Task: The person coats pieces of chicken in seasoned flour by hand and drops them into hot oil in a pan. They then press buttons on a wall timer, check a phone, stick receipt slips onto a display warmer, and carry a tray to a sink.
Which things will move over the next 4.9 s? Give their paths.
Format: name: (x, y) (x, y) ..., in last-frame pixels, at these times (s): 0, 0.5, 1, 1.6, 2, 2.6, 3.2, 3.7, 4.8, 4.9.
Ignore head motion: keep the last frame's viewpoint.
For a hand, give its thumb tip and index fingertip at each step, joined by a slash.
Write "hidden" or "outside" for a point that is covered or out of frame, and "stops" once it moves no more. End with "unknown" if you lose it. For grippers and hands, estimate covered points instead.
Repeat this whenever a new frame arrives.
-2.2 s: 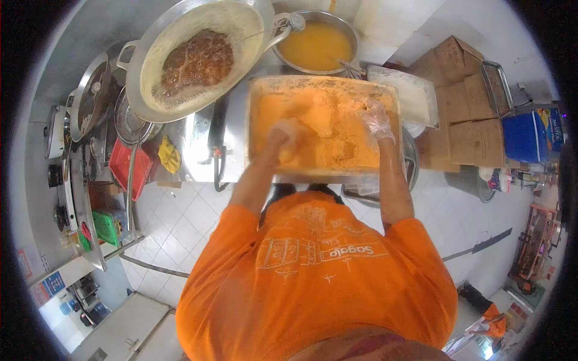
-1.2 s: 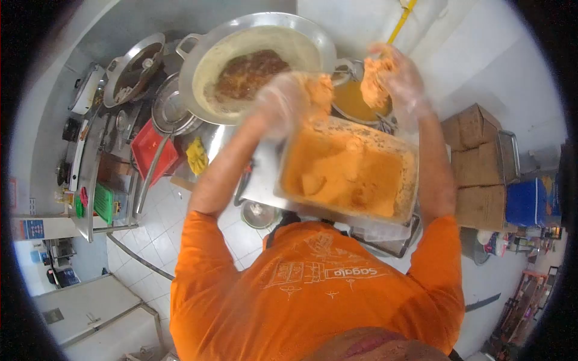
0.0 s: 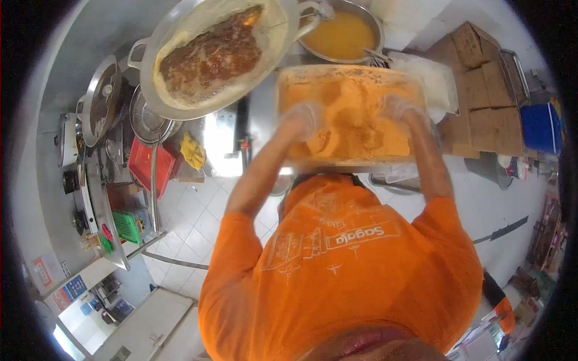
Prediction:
flour-coated chicken piece: hidden hidden (322, 123) (331, 105) (314, 81) (212, 90) (205, 86) hidden hidden hidden
flour-coated chicken piece: hidden (370, 138) (376, 127) (360, 103) (350, 58) (268, 49) (247, 46) (247, 46) hidden hidden
left hand: (307, 119)/(305, 111) (317, 147)/(316, 143) (334, 137)/(328, 129) (338, 117)/(335, 115) (297, 96)/(300, 87) (198, 91)/(195, 91) (341, 103)/(340, 99) (335, 103)/(333, 103) (323, 117)/(318, 121) (312, 110)/(306, 110)
right hand: (388, 98)/(391, 92) (373, 133)/(375, 132) (378, 123)/(382, 125) (364, 103)/(362, 104) (354, 63)/(346, 53) (273, 35)/(269, 32) (362, 102)/(368, 97) (374, 109)/(374, 106) (389, 111)/(392, 112) (391, 126)/(393, 126)

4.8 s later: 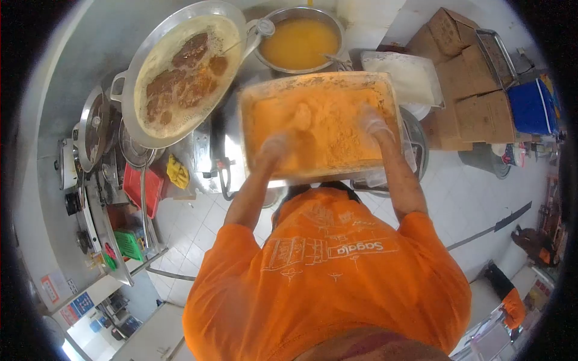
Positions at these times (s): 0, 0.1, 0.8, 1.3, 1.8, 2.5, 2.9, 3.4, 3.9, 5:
flour-coated chicken piece: (303, 116) (303, 116) hidden hidden (292, 108) (131, 84) hidden hidden hidden hidden
flour-coated chicken piece: hidden hidden hidden (333, 118) (337, 108) (163, 47) (183, 41) hidden hidden hidden
left hand: (288, 131)/(284, 135) (276, 125)/(271, 126) (294, 124)/(294, 121) (320, 129)/(315, 128) (299, 113)/(296, 114) (127, 80)/(126, 78) (134, 73)/(135, 71) (231, 79)/(239, 80) (307, 106)/(318, 104) (356, 164)/(355, 158)
right hand: (357, 115)/(361, 115) (365, 129)/(368, 129) (371, 125)/(376, 120) (332, 124)/(329, 124) (350, 110)/(341, 99) (166, 32)/(163, 33) (180, 25)/(187, 22) (308, 84)/(311, 72) (333, 146)/(334, 133) (350, 125)/(346, 126)

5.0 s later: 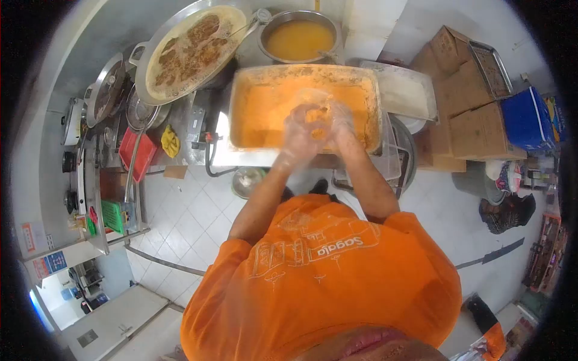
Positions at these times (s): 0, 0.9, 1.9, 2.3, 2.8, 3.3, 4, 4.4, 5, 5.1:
plastic tub of orange seasoned flour: (305, 108) (305, 108) (305, 108) (305, 108) (305, 108) (305, 108) (307, 108) (303, 128) (260, 214) (257, 222)
crumpled plastic with orange flour clump: (315, 116) (251, 139) (245, 184) (252, 182) stops
left hand: (326, 132)/(325, 125) (227, 144)/(231, 143) (225, 206)/(229, 203) (206, 190)/(209, 190) (259, 186)/(259, 175) (334, 130)/(333, 121) (288, 121)/(289, 110) (293, 138)/(290, 119) (237, 233)/(213, 213) (235, 253)/(219, 233)
right hand: (326, 100)/(323, 103) (261, 142)/(257, 131) (235, 188)/(240, 180) (225, 206)/(225, 201) (308, 138)/(310, 145) (335, 108)/(333, 104) (376, 122)/(377, 120) (348, 173)/(345, 171) (286, 267)/(288, 254) (287, 279)/(289, 267)

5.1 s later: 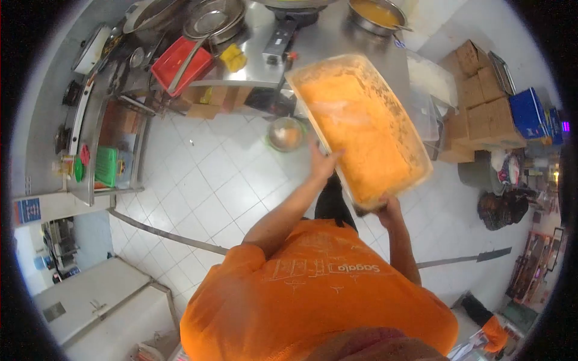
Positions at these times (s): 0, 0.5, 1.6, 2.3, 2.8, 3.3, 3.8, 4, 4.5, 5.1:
plastic tub of orange seasoned flour: (359, 129) (299, 173) (253, 99) (245, 96) stops
left hand: (344, 152)/(317, 132) (288, 205)/(286, 202) (207, 253)/(210, 255) (161, 234)/(162, 244) (125, 232)/(129, 237) (113, 241)/(116, 243) (106, 232)/(112, 236) (106, 232)/(112, 236) (102, 231)/(108, 235) (103, 229)/(108, 232)
right hand: (381, 199)/(377, 190) (347, 211)/(344, 209) (238, 103)/(237, 105) (149, 151)/(153, 156) (75, 158)/(75, 156) (34, 176)/(32, 175) (28, 182)/(26, 181) (29, 185)/(26, 185) (29, 187)/(26, 188) (29, 181)/(26, 181)

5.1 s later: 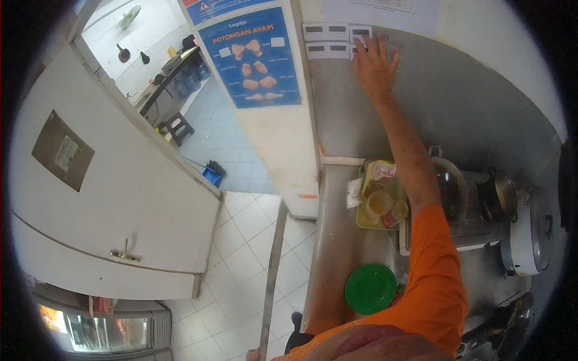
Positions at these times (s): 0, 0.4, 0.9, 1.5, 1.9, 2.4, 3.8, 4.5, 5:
left hand: (264, 349)/(263, 352) (265, 348)/(261, 351) (260, 360)/outside outside outside outside unknown
right hand: (358, 57)/(358, 41) (355, 90)/(356, 72) (253, 339)/(235, 318) outside unknown

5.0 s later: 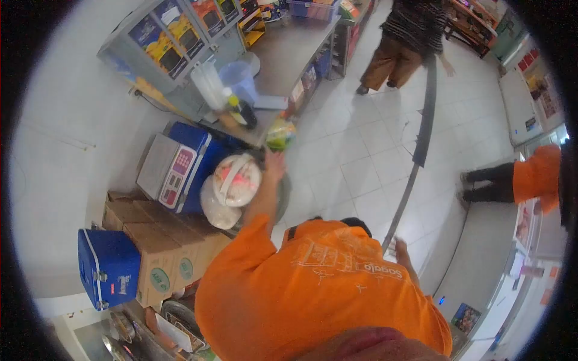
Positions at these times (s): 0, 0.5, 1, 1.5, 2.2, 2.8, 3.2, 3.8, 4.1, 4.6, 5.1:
smartphone with white lit screen: (271, 102) (271, 102) (289, 89) (383, 17) outside (467, 3) (457, 1) outside outside outside outside
left hand: (267, 153)/(279, 153) (267, 107)/(273, 100) (290, 90)/(289, 87) outside outside (464, 0)/(466, 3) outside/(456, 1) outside outside outside outside
right hand: (395, 236)/(392, 235) (437, 159)/(433, 161) (428, 55)/(427, 60) (461, 73)/(467, 76) (490, 65)/(494, 68) (492, 73)/(495, 79) (488, 48)/(489, 50) (476, 38)/(475, 39) (462, 14)/(462, 15) outside outside

